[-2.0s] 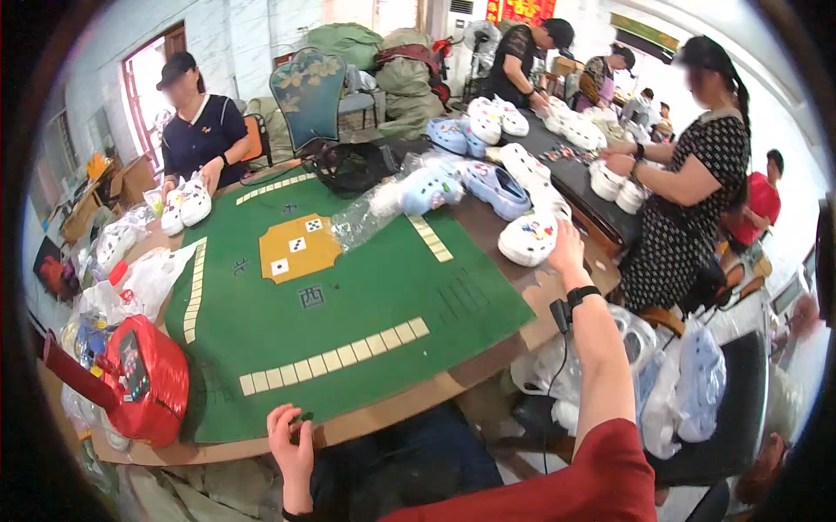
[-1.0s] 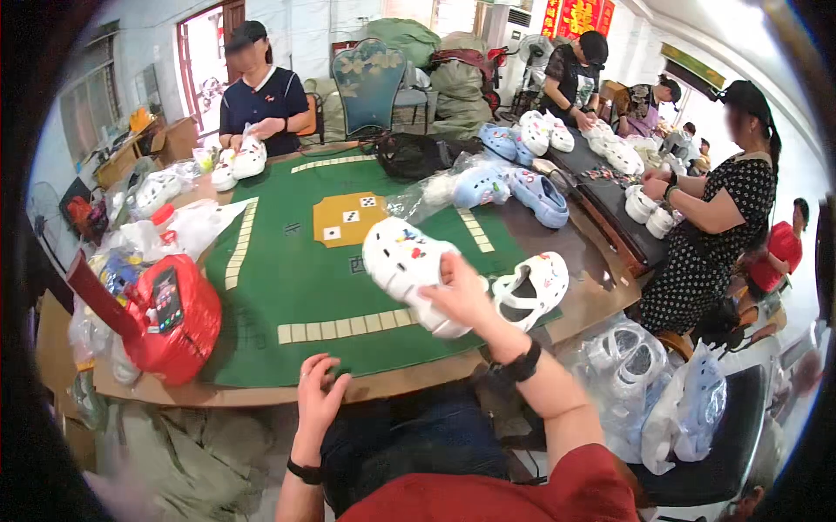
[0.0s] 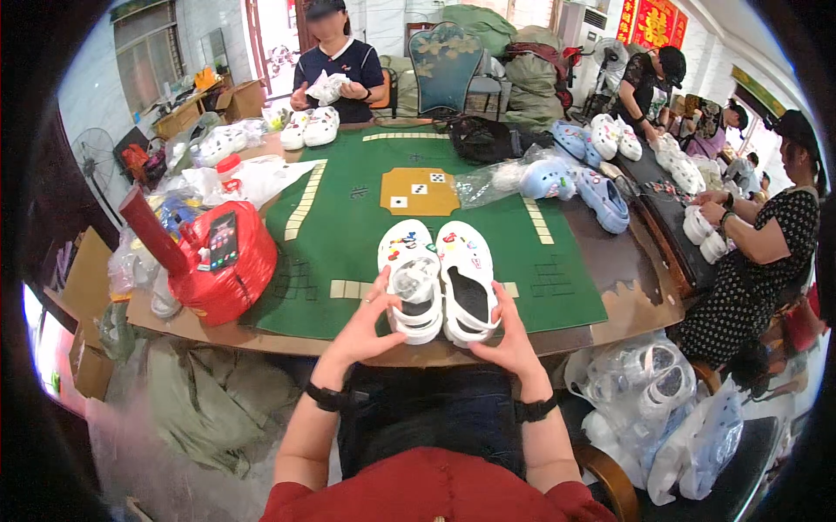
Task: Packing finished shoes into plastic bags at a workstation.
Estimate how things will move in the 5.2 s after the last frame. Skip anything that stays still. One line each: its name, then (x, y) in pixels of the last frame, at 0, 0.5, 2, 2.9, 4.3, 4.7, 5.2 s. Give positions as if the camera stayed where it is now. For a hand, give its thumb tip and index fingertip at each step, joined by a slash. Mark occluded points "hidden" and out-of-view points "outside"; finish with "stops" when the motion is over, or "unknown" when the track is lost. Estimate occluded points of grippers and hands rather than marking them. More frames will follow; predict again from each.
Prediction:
white clog with charms (right shoe): (466, 281) (449, 286) stops
clear plastic bag with barcode label: (414, 278) (414, 281) (400, 337) (450, 359) (395, 319) (368, 270) (395, 261)
left hand: (411, 342)/(403, 310) (426, 340)/(404, 301) (326, 318)/(328, 315) (375, 328)/(384, 297) (323, 258)/(309, 244) (289, 204)/(280, 200) (331, 246)/(300, 204)
right hand: (475, 343)/(496, 321) (433, 297)/(437, 272) (496, 347)/(497, 311) (510, 294)/(505, 296) (473, 255)/(484, 227) (423, 327)/(436, 297) (468, 263)/(465, 262)

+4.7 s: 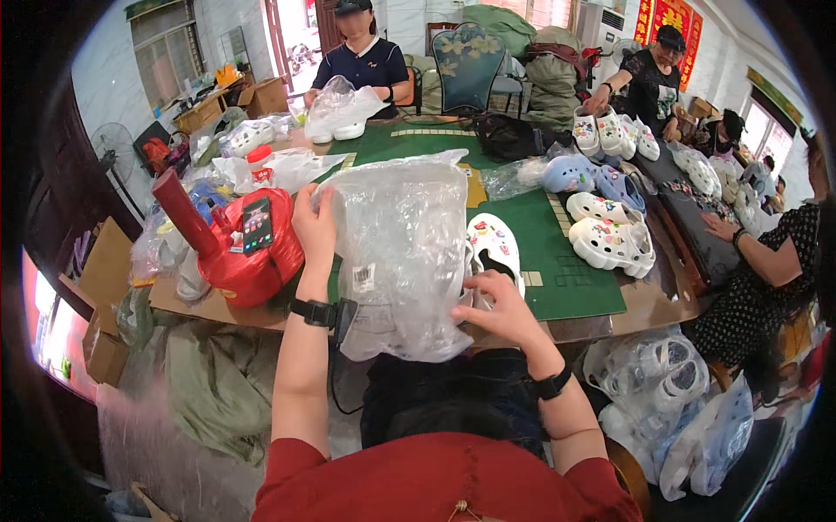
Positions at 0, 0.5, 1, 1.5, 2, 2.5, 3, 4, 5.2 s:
white clog with charms (left shoe): (446, 251) (446, 251) (446, 251) (500, 303) (574, 323) (483, 359) (479, 350) (472, 359) (460, 329)
white clog with charms (right shoe): (495, 254) (495, 254) (491, 266) (537, 277) (617, 340) (526, 322) (529, 322) (531, 324) (514, 310)
clear plastic bag with barcode label: (402, 254) (427, 248) (413, 249) (434, 251) (446, 254) (433, 249) (429, 245) (405, 240) (444, 241)
left hand: (328, 189)/(318, 186) (370, 228)/(341, 188) (374, 265)/(378, 259) (428, 283)/(419, 261) (467, 295)/(469, 286) (429, 273)/(432, 276) (440, 299)/(445, 279) (476, 252)/(467, 245) (409, 300)/(395, 273)
right hand: (456, 308)/(469, 281) (497, 251)/(494, 251) (486, 271)/(495, 271) (529, 297)/(544, 299) (605, 344)/(611, 346) (513, 369)/(527, 363) (500, 365)/(512, 357) (483, 366)/(491, 354) (486, 333)/(505, 334)

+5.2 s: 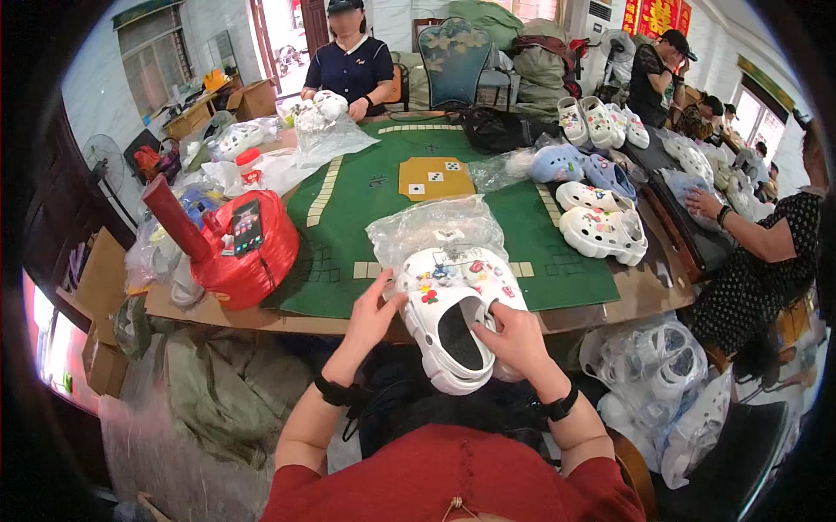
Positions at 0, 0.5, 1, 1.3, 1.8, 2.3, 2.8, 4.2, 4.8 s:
white clog with charms (left shoe): (444, 317) (427, 293) (426, 300) (422, 294) (421, 279) (415, 267) (419, 240) (430, 242) (565, 291)
white clog with charms (right shoe): (499, 298) (485, 285) (483, 301) (478, 296) (475, 283) (471, 276) (469, 236) (486, 240) (618, 287)
clear plastic bag with barcode label: (434, 235) (418, 233) (424, 233) (427, 236) (429, 233) (432, 239) (438, 251) (455, 252) (582, 290)
left hand: (401, 294)/(386, 268) (385, 314)/(386, 290) (409, 355)/(391, 301) (431, 367)/(391, 296) (429, 336)/(388, 277) (420, 312)/(387, 275) (401, 295)/(386, 280) (404, 310)/(393, 278) (386, 301)/(388, 281)
right hand: (478, 325)/(497, 326) (455, 320)/(467, 306) (508, 309)/(510, 277) (505, 301)/(506, 282) (503, 282)/(505, 277) (479, 328)/(499, 279) (490, 285)/(507, 283) (424, 309)/(437, 261) (558, 362)/(585, 329)

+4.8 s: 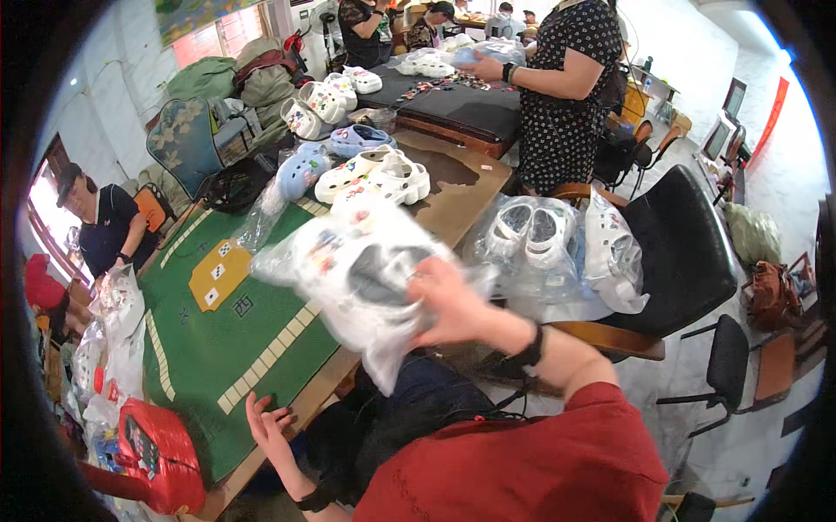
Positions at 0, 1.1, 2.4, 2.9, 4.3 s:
white clog with charms (left shoe): (346, 298) (614, 252) hidden (606, 274) (606, 274)
white clog with charms (right shoe): (385, 254) (635, 232) hidden (631, 250) (631, 250)
clear plastic bag with barcode label: (359, 284) (623, 242) hidden (614, 259) (614, 259)
pair of chunky white clogs with charms: (375, 179) (375, 179) (384, 189) (314, 286) (273, 331)
translucent plastic bag with printed outline: hidden hidden hidden (301, 270) (264, 344)
left hand: (262, 411)/(251, 393) (286, 405)/(273, 393) (297, 406)/(288, 399) (293, 400)/(283, 393) (323, 379)/(251, 370)
right hand: (418, 338)/(412, 295) (616, 235)/(631, 203) (415, 174)/(409, 168) (315, 273)/(336, 260) (277, 345)/(278, 319)

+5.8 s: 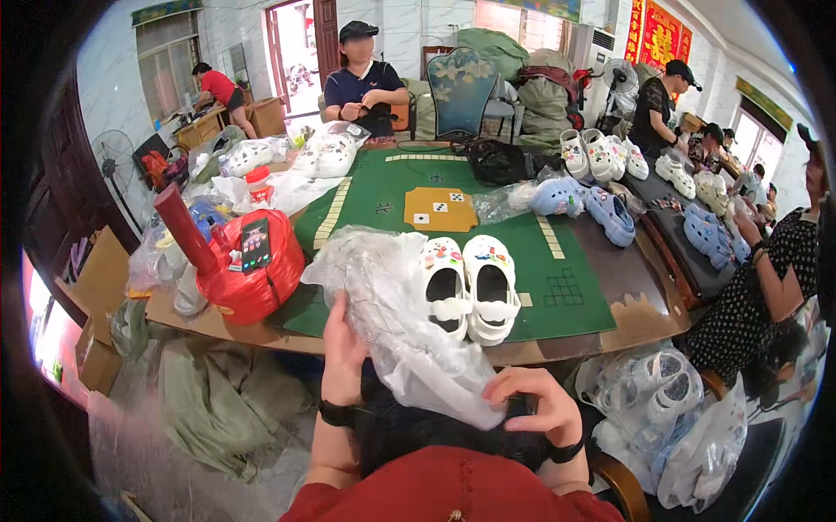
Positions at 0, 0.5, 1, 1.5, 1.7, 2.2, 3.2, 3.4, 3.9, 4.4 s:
translucent plastic bag with printed outline: (398, 320) (433, 344) (460, 330) (456, 327) (446, 322) (450, 308) (423, 303) (427, 305) (421, 290) (417, 284)
left hand: (345, 291)/(362, 280) (392, 304)/(411, 298) (371, 296)/(381, 290) (393, 307)/(398, 297) (362, 291)/(384, 286) (363, 295)/(377, 284) (378, 310)/(332, 268) (406, 372)/(400, 318) (365, 348)/(367, 310) (351, 310)/(360, 300)
right hand: (508, 413)/(504, 394) (488, 329)/(483, 315) (568, 268)/(561, 258) (545, 267)/(533, 277) (576, 277)/(530, 265) (519, 301)/(528, 276) (490, 310)/(501, 313) (495, 302)/(501, 301) (480, 330)/(491, 284) (497, 299)/(502, 272)

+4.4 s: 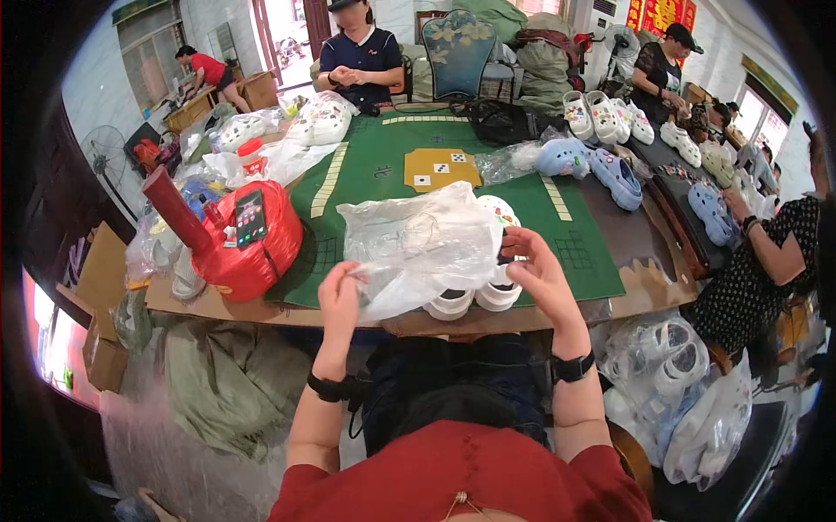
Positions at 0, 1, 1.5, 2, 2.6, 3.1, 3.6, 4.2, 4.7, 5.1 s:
pair of chunky white clogs with charms: (483, 268) (589, 295) (540, 287) (543, 238) (499, 341) (506, 340) (516, 321) (514, 315) (482, 312) (479, 312)
translucent plastic bag with printed outline: (421, 248) (484, 251) (455, 251) (472, 269) (509, 238) (513, 234) (516, 223) (495, 213) (445, 219) (434, 212)
left hand: (354, 279)/(362, 268) (443, 289)/(447, 274) (467, 326)/(469, 294) (452, 311)/(444, 302) (463, 264)/(469, 269) (464, 283)/(470, 265) (450, 286)/(453, 263) (465, 300)/(474, 288) (460, 288)/(465, 280) (432, 293)/(448, 284)
right hand: (506, 263)/(509, 234) (603, 300)/(613, 306) (570, 297)/(575, 289) (556, 243)/(567, 247) (544, 351)/(529, 331) (539, 345)/(541, 332) (549, 333)/(542, 319) (520, 339)/(534, 336) (479, 329)/(497, 324) (480, 327)/(499, 324)

